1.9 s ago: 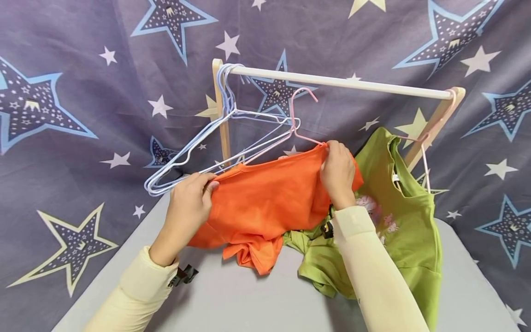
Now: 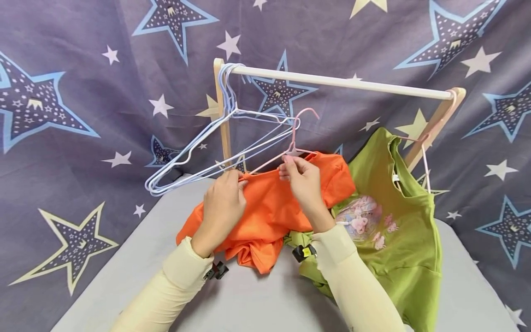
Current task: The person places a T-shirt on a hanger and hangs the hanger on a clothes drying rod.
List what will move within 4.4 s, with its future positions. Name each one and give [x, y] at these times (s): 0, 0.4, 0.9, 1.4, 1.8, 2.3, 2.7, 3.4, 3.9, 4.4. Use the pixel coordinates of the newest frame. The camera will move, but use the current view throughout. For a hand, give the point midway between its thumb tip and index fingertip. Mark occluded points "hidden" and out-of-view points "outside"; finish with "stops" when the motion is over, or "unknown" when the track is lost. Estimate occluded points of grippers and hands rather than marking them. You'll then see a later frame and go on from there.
orange T-shirt: [269, 207] [269, 208] [271, 208] [286, 205] [296, 204] [316, 212] [330, 211] [341, 212] [349, 215] [353, 218]
pink wire hanger: [294, 150] [298, 145] [318, 140] [336, 130] [347, 112] [388, 98] [405, 109] [412, 130] [414, 137] [416, 139]
left hand: [237, 180] [242, 180] [228, 195] [232, 220] [251, 228] [273, 242] [302, 260] [327, 262] [340, 277] [355, 284]
right hand: [277, 159] [277, 148] [294, 144] [311, 135] [327, 117] [367, 103] [384, 118] [394, 137] [398, 148] [403, 150]

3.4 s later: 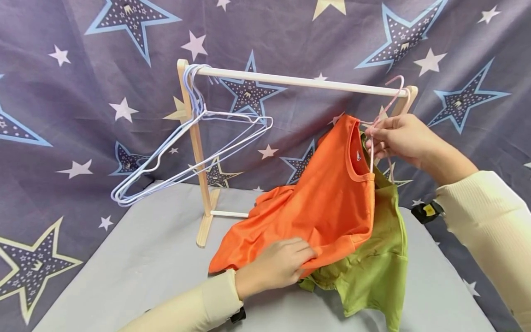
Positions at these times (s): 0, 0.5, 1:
orange T-shirt: [314, 208] [321, 211] [325, 213]
left hand: [302, 259] [316, 272] [330, 277]
right hand: [358, 134] [362, 144] [366, 146]

